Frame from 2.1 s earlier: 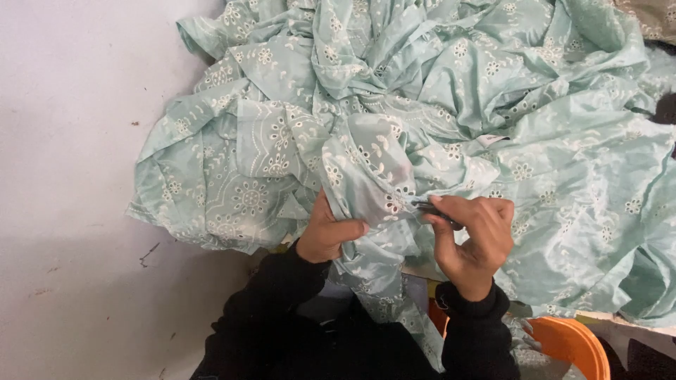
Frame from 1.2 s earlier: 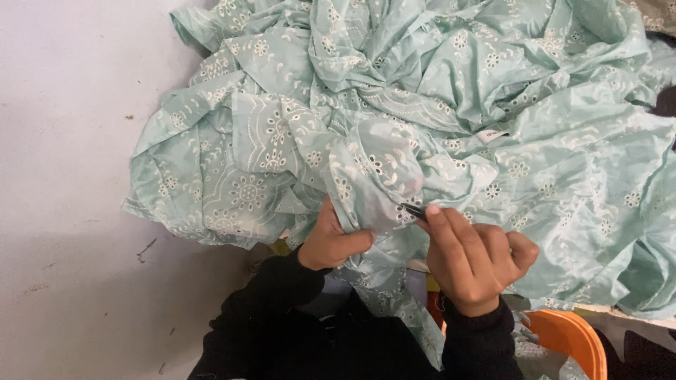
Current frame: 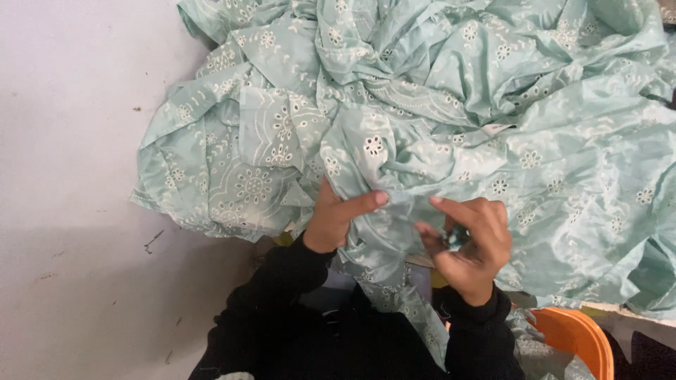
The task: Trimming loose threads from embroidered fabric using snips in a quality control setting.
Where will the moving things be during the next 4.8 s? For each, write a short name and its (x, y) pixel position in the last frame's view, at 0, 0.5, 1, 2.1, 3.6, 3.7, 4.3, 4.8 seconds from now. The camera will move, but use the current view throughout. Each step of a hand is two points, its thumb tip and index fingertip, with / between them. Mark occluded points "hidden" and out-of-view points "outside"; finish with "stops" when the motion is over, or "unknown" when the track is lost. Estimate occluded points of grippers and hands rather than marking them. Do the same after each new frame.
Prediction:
black and teal thread snips: (455, 237) (445, 222) (425, 211) (453, 248) (472, 122) (471, 126) (451, 134) (444, 134)
mint green embroidered garment: (459, 182) (456, 180) (457, 181) (455, 183) (444, 182) (443, 180) (433, 175) (425, 172)
left hand: (390, 203)/(363, 142) (381, 200)/(358, 141) (384, 206)/(365, 150) (391, 217)/(370, 153) (411, 109)/(424, 70) (430, 133)/(437, 99) (421, 118)/(402, 107) (416, 137)/(399, 121)
right hand: (416, 219)/(436, 200) (417, 224)/(445, 198) (413, 210)/(421, 194) (405, 225)/(419, 207) (442, 102)/(446, 110) (440, 111)/(444, 117) (426, 107)/(429, 103) (428, 121)/(426, 128)

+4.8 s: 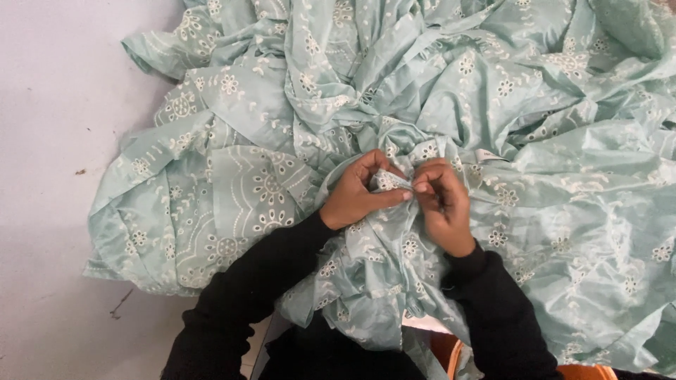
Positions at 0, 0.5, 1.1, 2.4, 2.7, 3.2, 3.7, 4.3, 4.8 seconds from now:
black and teal thread snips: (437, 194) (424, 180) (419, 183) (423, 211) (445, 209) (448, 241) (419, 248) (406, 241) (429, 216)
mint green embroidered garment: (417, 237) (415, 237) (418, 238) (418, 246) (423, 249) (410, 255) (399, 262) (403, 268) (403, 259)
left hand: (406, 195)/(385, 175) (398, 184)/(376, 166) (402, 187)/(378, 167) (405, 200)/(387, 181) (383, 206)/(388, 200) (380, 218)/(376, 220) (396, 208)/(370, 208) (390, 214)/(385, 211) (387, 211)/(382, 208)
right hand: (418, 179)/(416, 185) (409, 186)/(421, 170) (406, 184)/(416, 175) (411, 197)/(403, 188) (418, 199)/(413, 187) (415, 227)/(418, 197) (406, 220)/(402, 206) (399, 206)/(395, 199) (408, 220)/(422, 195)

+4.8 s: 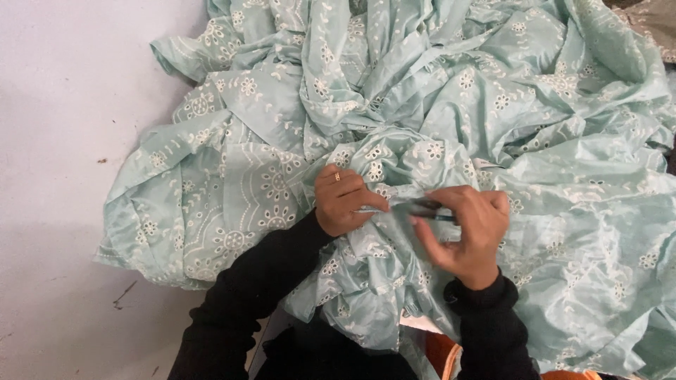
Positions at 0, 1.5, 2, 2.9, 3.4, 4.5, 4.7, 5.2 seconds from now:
black and teal thread snips: (433, 210) (444, 270) (442, 337) (471, 290) (607, 212) (639, 195) (644, 192) (543, 266)
mint green embroidered garment: (407, 251) (468, 234) (483, 269) (443, 323) (477, 271) (484, 250) (477, 255) (458, 298)
left hand: (394, 205)/(389, 204) (365, 190)/(370, 202) (403, 270)/(397, 245) (409, 289)/(404, 257) (369, 279)/(372, 264) (284, 205)/(284, 192) (326, 253)/(324, 247) (381, 287)/(384, 259)
right hand: (413, 213)/(427, 190) (425, 264)/(426, 257) (414, 338)/(420, 325) (437, 288)/(464, 258) (594, 173)/(611, 191) outside (652, 194)/(669, 165) (496, 236)/(495, 237)

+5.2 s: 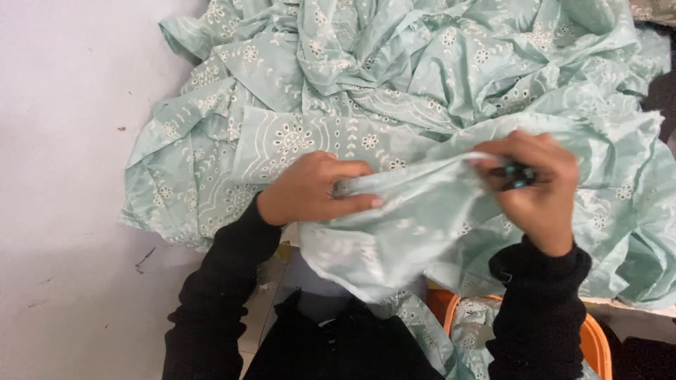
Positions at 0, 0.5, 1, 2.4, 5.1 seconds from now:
black and teal thread snips: (514, 174) (590, 163) (537, 170) (469, 170) (371, 185)
mint green embroidered garment: (444, 211) (441, 184) (448, 203) (434, 216) (403, 188)
left hand: (375, 206)/(378, 188) (202, 76)/(219, 81) (365, 127)/(367, 103) (379, 154)/(380, 158) outside/(171, 2)
right hand: (473, 154)/(473, 156) (539, 120)/(546, 123) (489, 148)/(486, 145) (442, 170)/(456, 146) (364, 181)/(366, 165)

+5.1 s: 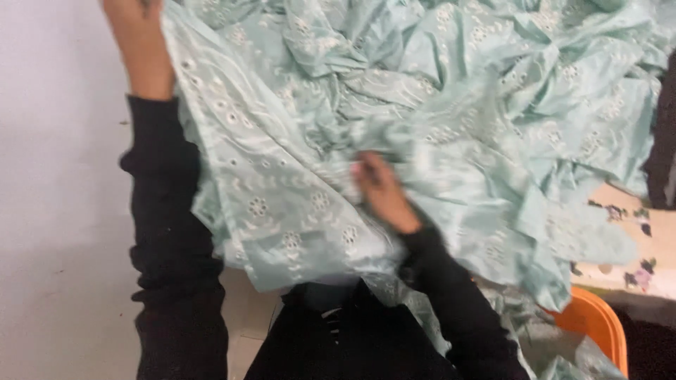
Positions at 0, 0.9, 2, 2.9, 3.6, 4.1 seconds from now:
black and teal thread snips: (371, 172) (540, 165) (424, 158) (432, 189) (419, 160) (432, 159)
mint green embroidered garment: (401, 174) (448, 193) (412, 205) (404, 203) stops
left hand: outside (369, 111)/(361, 132) (359, 118)/(364, 134) (361, 129)/(368, 135) (372, 136)/(381, 150) (376, 138)/(382, 154)
right hand: (363, 169)/(366, 153) (516, 146)/(538, 142) (399, 162)/(418, 140) (398, 185)/(403, 185) (395, 158)/(406, 145) (405, 155)/(415, 135)

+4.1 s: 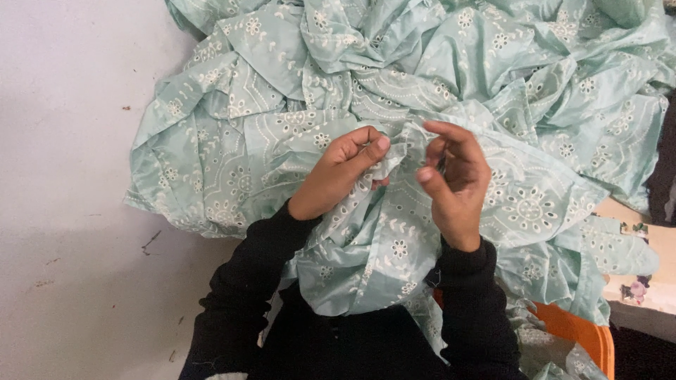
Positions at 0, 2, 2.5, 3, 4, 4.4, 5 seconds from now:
black and teal thread snips: (441, 164) (594, 168) (646, 117) outside (431, 130) (430, 138) (444, 158)
mint green embroidered garment: (412, 211) (489, 244) (557, 232) (452, 141) (415, 184) (416, 184) (415, 191)
left hand: (387, 140)/(391, 156) (476, 187)/(467, 187) (471, 201)/(441, 190) (372, 41)/(364, 54) (411, 129)/(405, 133) (410, 135)/(406, 140) (403, 139)/(410, 153)
right hand: (415, 158)/(426, 139) (535, 178)/(545, 112) unknown

